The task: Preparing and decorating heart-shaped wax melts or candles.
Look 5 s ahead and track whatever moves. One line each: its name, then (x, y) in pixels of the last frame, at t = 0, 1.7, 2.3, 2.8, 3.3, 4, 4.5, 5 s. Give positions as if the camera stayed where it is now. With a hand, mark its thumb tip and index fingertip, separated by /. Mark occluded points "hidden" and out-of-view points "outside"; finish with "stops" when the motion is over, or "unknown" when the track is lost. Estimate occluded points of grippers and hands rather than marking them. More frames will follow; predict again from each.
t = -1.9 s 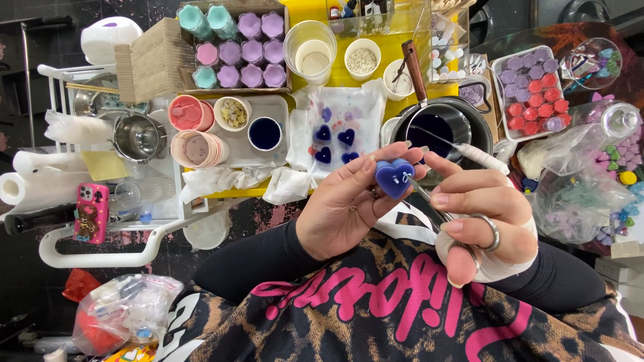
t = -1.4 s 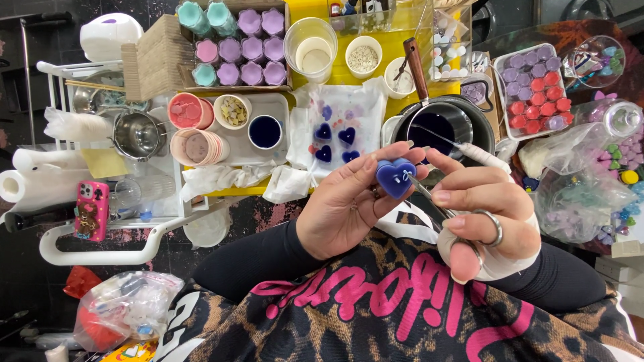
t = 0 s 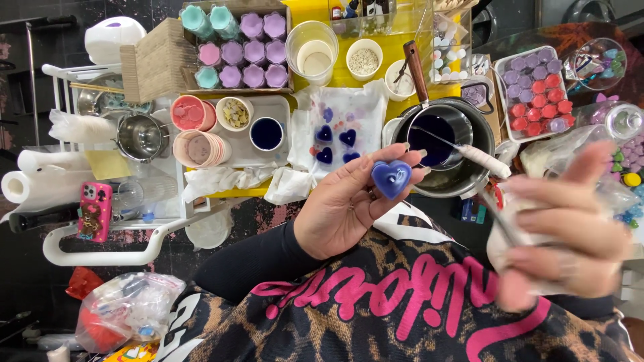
blue wax heart: (390, 178) (399, 185) (396, 185) (393, 159) (410, 157) (421, 161) stops
metal scissors: (511, 236) (425, 241) (442, 231) (475, 233) (430, 237) (429, 235) (432, 236) (421, 243)
small silver charm: (399, 176) (404, 181) (405, 182) (403, 156) (421, 152) (432, 154) stops
tiny pink charm: hidden hidden hidden (350, 196) (361, 203) (369, 208) stops
tiny gold charm: (351, 207) hidden hidden (348, 198) (358, 205) (366, 209) stops
left hand: (368, 158)/(403, 147) (374, 160)/(413, 153) (371, 161)/(408, 153) (329, 120)/(408, 123) (318, 120)/(418, 116) (325, 122)/(429, 120) (330, 123)/(431, 123) (330, 122)/(433, 122)
right hand: (522, 307)/(536, 247) (405, 250)/(447, 243) (416, 231)/(450, 221) (543, 298)/(512, 227) (464, 296)/(446, 241) (467, 296)/(445, 243) (471, 297)/(448, 241) (452, 305)/(432, 250)

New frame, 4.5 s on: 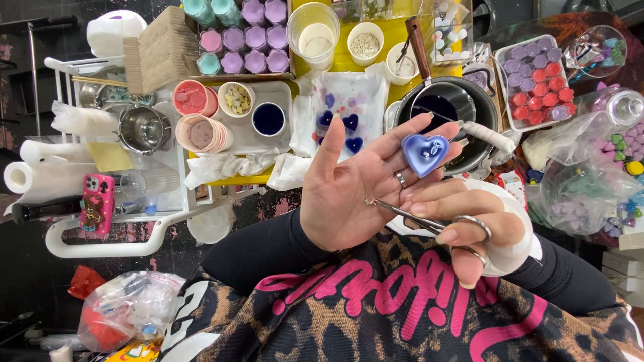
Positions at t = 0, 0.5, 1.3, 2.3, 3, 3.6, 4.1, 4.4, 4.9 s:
metal scissors: (433, 226) (421, 234) (431, 223) (434, 220) (439, 226) (433, 222) (433, 220) (436, 217) (500, 228)
tiny pink charm: (370, 201) (368, 201) (368, 201) (369, 201) (371, 202) (369, 202) (371, 201) (372, 201) (414, 202)
left hand: (329, 113)/(430, 113) (329, 112)/(433, 112) (329, 111)/(432, 111) (332, 109)/(435, 111) (333, 111)/(435, 113) (333, 113)/(434, 112) (334, 111)/(436, 111) (335, 111)/(436, 111) (344, 115)/(436, 121)
right hand: (472, 288)/(449, 232) (453, 296)/(432, 241) (468, 280)/(446, 230) (477, 263)/(445, 227) (496, 292)/(453, 234) (477, 274)/(445, 228) (472, 265)/(443, 227) (476, 260)/(445, 228) (577, 279)/(509, 233)

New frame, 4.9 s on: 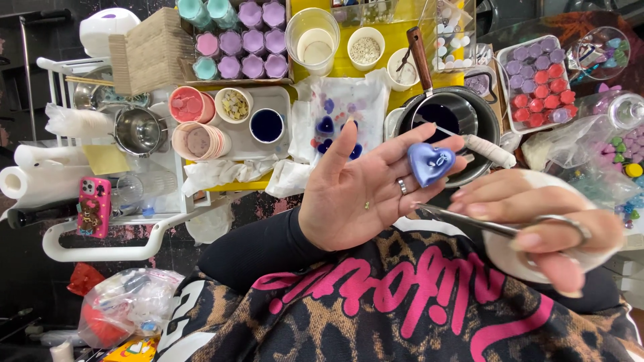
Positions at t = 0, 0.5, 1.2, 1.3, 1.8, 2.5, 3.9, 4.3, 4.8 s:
blue wax heart: (430, 163) (436, 196) (430, 179) (428, 177) (423, 168) (419, 168) stops
metal scissors: (503, 231) (525, 223) (495, 220) (492, 219) (478, 213) (470, 221) (472, 224) (478, 217) (473, 218)
small silver charm: (441, 160) (445, 199) (439, 180) (438, 176) (433, 166) (431, 164) stops
tiny pink charm: (416, 205) (441, 208) (429, 193) (428, 190) (421, 181) (417, 183) (432, 170) stops
left hand: (346, 117)/(438, 124) (405, 162)/(450, 162) (410, 160)/(444, 146) (409, 158)/(443, 143) (398, 151)/(431, 137) (396, 151)/(427, 137) (389, 148)/(417, 135) stops
right hand: (581, 284)/(512, 237) (629, 276)/(542, 233) (550, 284)/(506, 225) (543, 285)/(501, 227) (522, 281)/(486, 224) (519, 289)/(482, 223) (474, 299)/(478, 233) (484, 294)/(485, 226) (470, 295)/(475, 227)

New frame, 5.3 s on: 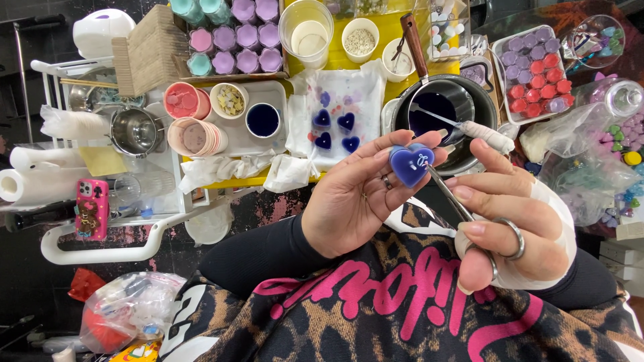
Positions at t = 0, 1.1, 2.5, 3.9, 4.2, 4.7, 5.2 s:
metal scissors: (467, 217) (465, 218) (483, 225) (495, 231) (513, 247) (440, 237) (419, 233)
left hand: (383, 148)/(412, 133) (384, 147)/(411, 132) (382, 148)/(411, 132) (382, 148)/(411, 134) (383, 148)/(412, 133) (375, 142)/(403, 126) (325, 119)/(414, 120)
right hand: (465, 295)/(471, 226) (466, 296)/(471, 224) (483, 309)/(489, 227) (484, 300)/(548, 244) (525, 320)/(571, 253) (475, 305)/(466, 237) (446, 292)/(431, 242)

